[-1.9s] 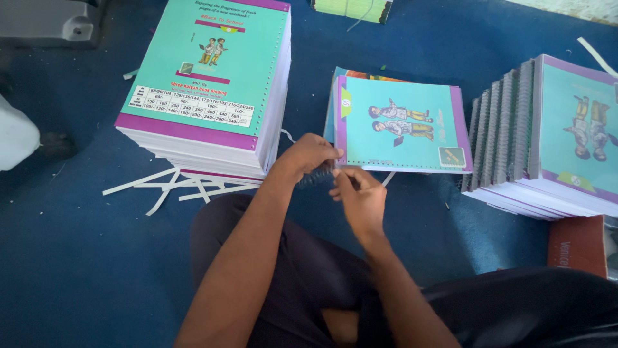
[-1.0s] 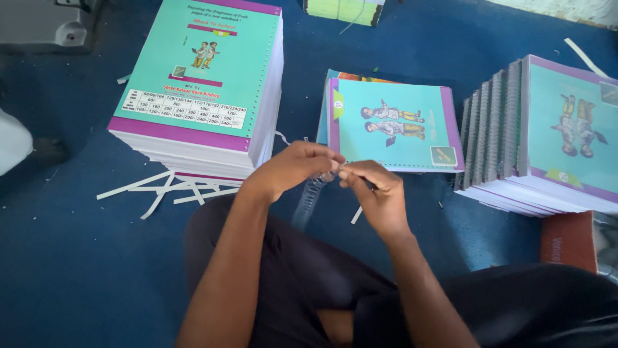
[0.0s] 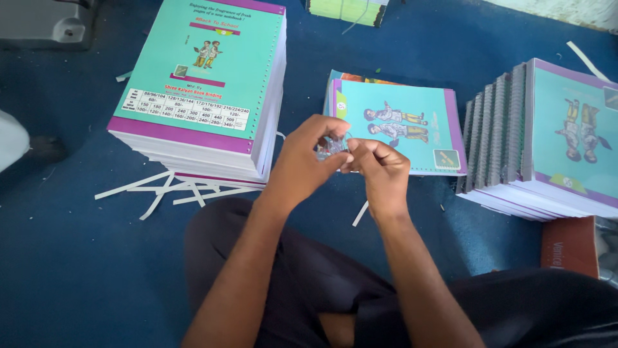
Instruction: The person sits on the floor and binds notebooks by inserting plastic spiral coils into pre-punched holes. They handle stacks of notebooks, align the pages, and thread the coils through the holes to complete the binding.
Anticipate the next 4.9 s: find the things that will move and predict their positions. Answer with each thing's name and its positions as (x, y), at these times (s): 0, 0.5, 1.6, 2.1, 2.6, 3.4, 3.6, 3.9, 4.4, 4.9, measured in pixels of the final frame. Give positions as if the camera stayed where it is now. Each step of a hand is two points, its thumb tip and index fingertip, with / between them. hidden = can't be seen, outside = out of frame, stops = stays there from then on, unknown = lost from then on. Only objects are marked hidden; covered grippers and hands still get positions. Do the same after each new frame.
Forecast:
clear plastic spiral coil: (330, 147) (326, 163) (325, 153) (325, 163) (319, 165) (320, 175) (318, 176) (320, 173) (320, 171) (322, 168)
left hand: (348, 157)/(342, 129) (331, 138)/(332, 142) (324, 132)/(326, 138) (327, 133)/(324, 132) (329, 158)/(330, 135) (327, 162)/(326, 146) (331, 152)/(326, 156) (338, 152)/(333, 163) (337, 149)/(335, 155) (336, 148)/(334, 155)
right hand: (357, 143)/(349, 147) (342, 142)/(339, 141) (336, 143)/(334, 138) (329, 155)/(324, 146) (338, 157)/(331, 152) (341, 178)/(335, 173) (342, 176)/(337, 172) (341, 176)/(336, 172) (341, 170)/(336, 170) (337, 166)/(332, 169)

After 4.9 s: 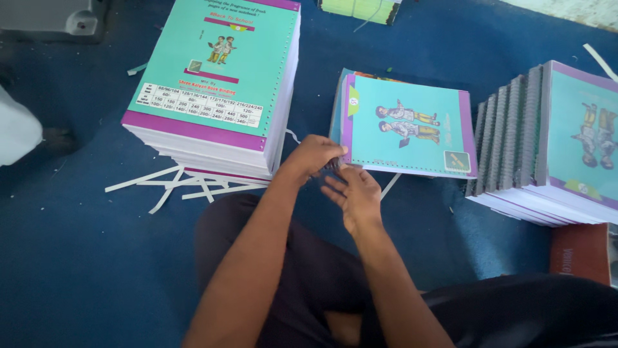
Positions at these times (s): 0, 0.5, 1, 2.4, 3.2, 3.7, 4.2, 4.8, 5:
left hand: (345, 148)/(342, 154) (345, 148)/(342, 156) (344, 149)/(342, 156) (336, 166)/(336, 149) (333, 162)/(329, 149) (337, 164)/(331, 154) (335, 169)/(332, 149) (339, 157)/(330, 152) (338, 171)/(334, 148)
right hand: (345, 166)/(340, 169) (348, 160)/(337, 167) (349, 161)/(333, 173) (350, 162)/(343, 170) (348, 172)/(347, 172) (350, 167)/(349, 170) (352, 160)/(341, 168) (352, 158)/(340, 166) (351, 153)/(337, 170)

